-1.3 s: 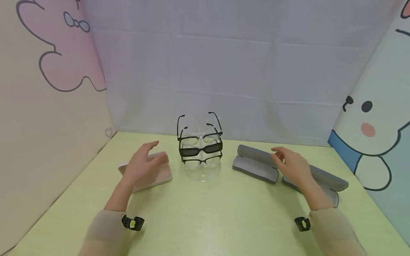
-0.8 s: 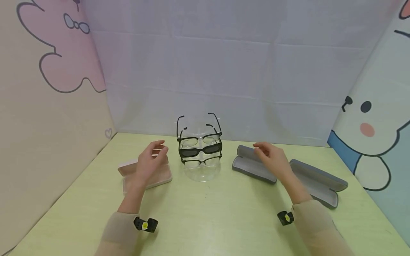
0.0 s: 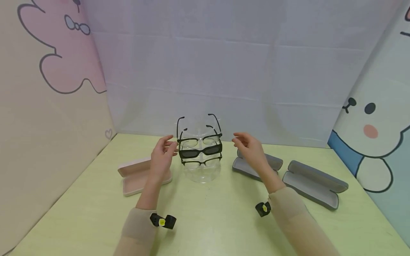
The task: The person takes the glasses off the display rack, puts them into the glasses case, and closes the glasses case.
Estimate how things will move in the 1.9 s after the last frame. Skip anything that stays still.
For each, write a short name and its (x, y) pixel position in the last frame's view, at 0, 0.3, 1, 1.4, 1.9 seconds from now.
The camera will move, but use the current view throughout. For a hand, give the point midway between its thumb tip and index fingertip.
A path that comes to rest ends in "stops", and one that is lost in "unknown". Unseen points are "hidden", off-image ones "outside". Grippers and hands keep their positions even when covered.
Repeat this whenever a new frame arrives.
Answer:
right hand: (232, 137) (226, 132) (220, 129) stops

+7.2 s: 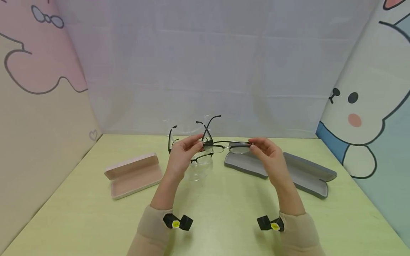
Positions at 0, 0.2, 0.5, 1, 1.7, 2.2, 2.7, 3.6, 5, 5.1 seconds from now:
black half-rim eyeglasses: (227, 146) (227, 147) (227, 147) (227, 147) (227, 145) (227, 146) (229, 145) (246, 151) (275, 162) (277, 162)
left hand: (201, 140) (201, 140) (202, 141) (203, 142) (204, 142) (204, 142) (204, 143) (224, 147) (253, 157) (255, 157)
right hand: (249, 144) (249, 145) (248, 145) (249, 146) (249, 145) (253, 146) (255, 147) (270, 153) (299, 167) (300, 167)

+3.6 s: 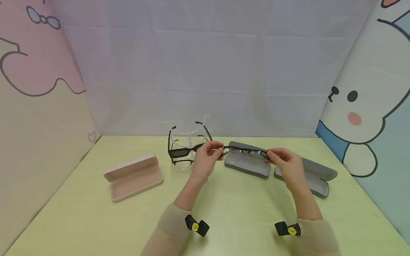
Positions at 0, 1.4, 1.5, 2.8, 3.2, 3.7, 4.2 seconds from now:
black half-rim eyeglasses: (245, 151) (275, 162) (277, 162) (292, 168) (298, 169) (302, 171) (302, 173)
left hand: (222, 147) (252, 157) (254, 157) (270, 162) (275, 165) (282, 166) (285, 168)
right hand: (269, 153) (299, 166) (300, 167) (314, 173) (321, 175) (324, 178) (323, 182)

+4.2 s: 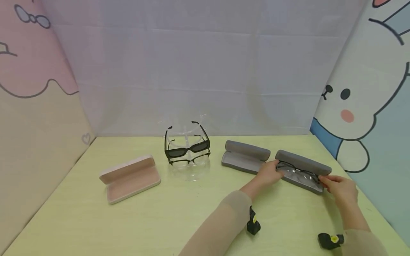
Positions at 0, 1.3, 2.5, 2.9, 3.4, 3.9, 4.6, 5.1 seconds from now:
gray glasses case: (300, 171) (300, 171) (300, 172) (303, 175) (303, 176) (302, 175) (302, 177) (302, 180)
left hand: (281, 166) (280, 166) (281, 156) (286, 155) (285, 156) (284, 158) (283, 162) (283, 166)
right hand: (318, 179) (319, 181) (328, 168) (332, 170) (332, 172) (329, 174) (328, 177) (327, 180)

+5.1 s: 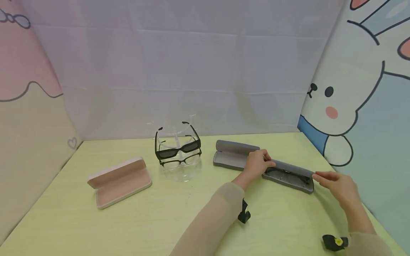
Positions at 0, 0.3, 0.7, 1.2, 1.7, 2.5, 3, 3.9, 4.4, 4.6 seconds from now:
left hand: (272, 163) (272, 165) (272, 167) (268, 172) (269, 172) (267, 168) (255, 165) (231, 165) (222, 164) (216, 164)
right hand: (315, 174) (315, 176) (314, 178) (308, 183) (308, 184) (303, 171) (284, 165) (263, 160) (247, 159) (242, 158)

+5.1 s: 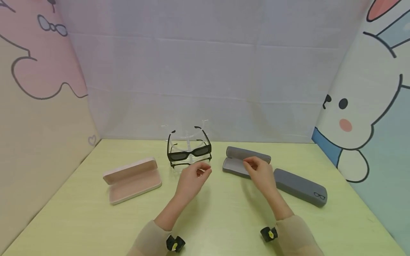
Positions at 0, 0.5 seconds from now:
left hand: (210, 169) (188, 164)
right hand: (243, 162) (232, 160)

